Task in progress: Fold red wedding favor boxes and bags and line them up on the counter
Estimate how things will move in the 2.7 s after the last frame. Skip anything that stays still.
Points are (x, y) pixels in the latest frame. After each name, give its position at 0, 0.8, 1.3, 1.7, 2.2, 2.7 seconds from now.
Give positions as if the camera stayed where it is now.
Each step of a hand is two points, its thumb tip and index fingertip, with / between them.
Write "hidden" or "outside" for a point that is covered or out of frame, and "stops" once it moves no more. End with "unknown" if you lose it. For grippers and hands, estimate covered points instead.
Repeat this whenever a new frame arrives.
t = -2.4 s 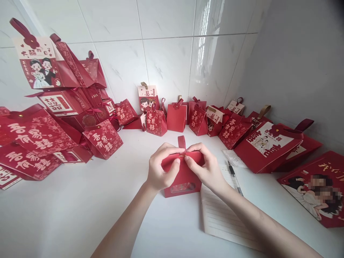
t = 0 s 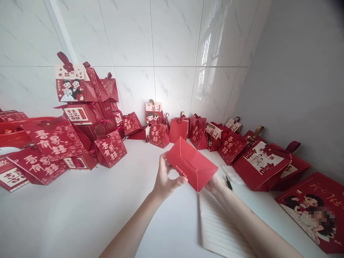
red favor box with window: (191, 163) (205, 170) (206, 174) (189, 156) (186, 161) (193, 154)
left hand: (188, 177)/(176, 155) (190, 189)/(191, 170) (191, 191)/(192, 173) (168, 154)/(178, 160) (169, 154)/(174, 162) (188, 172)/(176, 149)
right hand: (197, 163)/(202, 169) (221, 146)/(221, 153) (214, 151)/(216, 151) (218, 144)/(207, 148) (200, 154)/(197, 157) (202, 158)/(203, 152)

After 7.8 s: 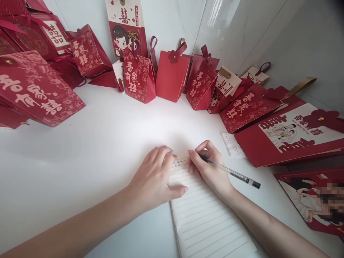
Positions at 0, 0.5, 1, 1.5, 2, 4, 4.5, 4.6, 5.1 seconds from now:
red floral favor box with gold characters: (37, 89) (37, 89) (37, 89) (37, 89) (37, 89) (37, 89) (37, 89) (37, 89) (30, 103)
black and clear pen: (226, 169) (219, 159) (219, 160) (234, 162) (195, 186) (133, 190) stops
left hand: (181, 187)/(178, 163) (182, 187)/(178, 164) (182, 186)/(178, 163) (183, 188)/(177, 161) (163, 146)/(170, 147) unknown
right hand: (188, 147)/(197, 155) (187, 156)/(200, 165) (188, 156)/(202, 165) (198, 143)/(205, 150) (195, 153)/(178, 149) (102, 179)/(103, 182) (74, 178)/(75, 176) (61, 164)/(70, 164) (2, 99)/(20, 104)

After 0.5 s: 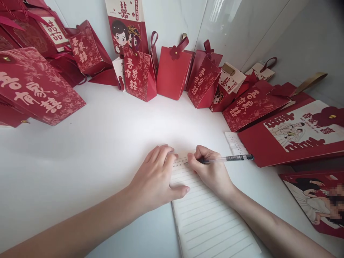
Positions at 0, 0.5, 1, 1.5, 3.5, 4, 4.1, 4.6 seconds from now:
red floral favor box with gold characters: (37, 87) (37, 87) (37, 87) (37, 87) (37, 87) (37, 87) (37, 87) (29, 101)
black and clear pen: (223, 159) (223, 160) (239, 163) (197, 187) (133, 191) stops
left hand: (184, 186)/(180, 163) (183, 186)/(179, 163) (184, 188)/(178, 161) (164, 145)/(171, 146) unknown
right hand: (189, 155)/(203, 164) (190, 155)/(204, 164) (200, 142)/(207, 149) (197, 152)/(180, 148) (103, 178)/(103, 181) (74, 177)/(75, 175) (61, 163)/(70, 163) outside/(18, 102)

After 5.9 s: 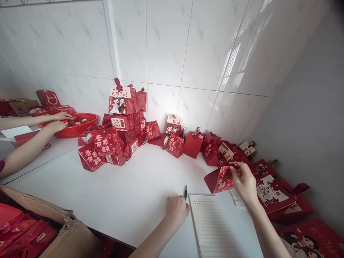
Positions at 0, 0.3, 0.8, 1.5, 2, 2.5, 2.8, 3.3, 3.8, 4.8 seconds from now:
red floral favor box with gold characters: (220, 179) (218, 186) (210, 182) (197, 173) (193, 186) (194, 194) (193, 196) stops
black and clear pen: (185, 195) (171, 172) (157, 169) (154, 172) stops
left hand: (186, 204)/(184, 208) (167, 179)/(165, 181) (159, 175)/(156, 173) (212, 217)/(219, 215) (189, 171)/(188, 169) (195, 180)/(192, 182) (197, 181)/(201, 183) (196, 184)/(204, 181) (198, 185)/(205, 181) (199, 183)/(206, 182)
right hand: (232, 166)/(230, 166) (228, 172)/(225, 172) (216, 175)/(215, 169) (213, 167)/(214, 158) (207, 175)/(201, 173) (203, 179)/(205, 187) (203, 179)/(205, 187) (205, 187)/(202, 185) (204, 187)/(205, 185) (204, 185)/(206, 188)

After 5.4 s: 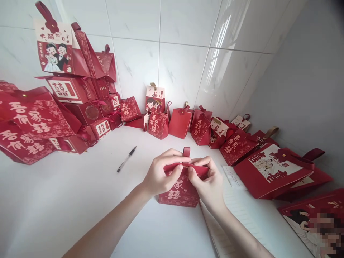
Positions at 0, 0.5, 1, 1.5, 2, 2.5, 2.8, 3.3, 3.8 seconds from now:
red floral favor box with gold characters: (180, 186) (181, 185) (181, 186) (205, 154) (202, 154) (208, 165) (190, 153) (188, 153) (191, 155)
left hand: (181, 165)/(193, 162) (181, 165)/(193, 162) (179, 166)/(192, 162) (196, 174)/(185, 151) (186, 170)/(184, 143) (202, 190)/(186, 151) (176, 151)/(164, 136) (176, 151)/(168, 138) (175, 154)/(175, 139)
right hand: (190, 166)/(195, 169) (188, 165)/(194, 170) (189, 168)/(193, 169) (230, 151)/(229, 149) (218, 153)/(215, 150) (217, 155)/(206, 155) (211, 152)/(206, 152) (210, 152)/(205, 154) (216, 149)/(209, 148)

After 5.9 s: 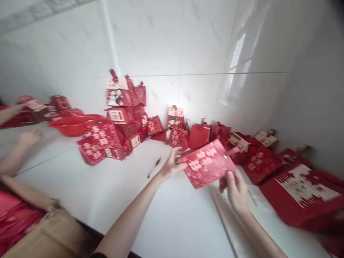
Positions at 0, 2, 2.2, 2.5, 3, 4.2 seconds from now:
black and clear pen: (154, 168) (154, 168) (154, 168) hidden hidden (258, 191)
lined notebook: (236, 226) (236, 226) (236, 226) (236, 226) (236, 226) (249, 232)

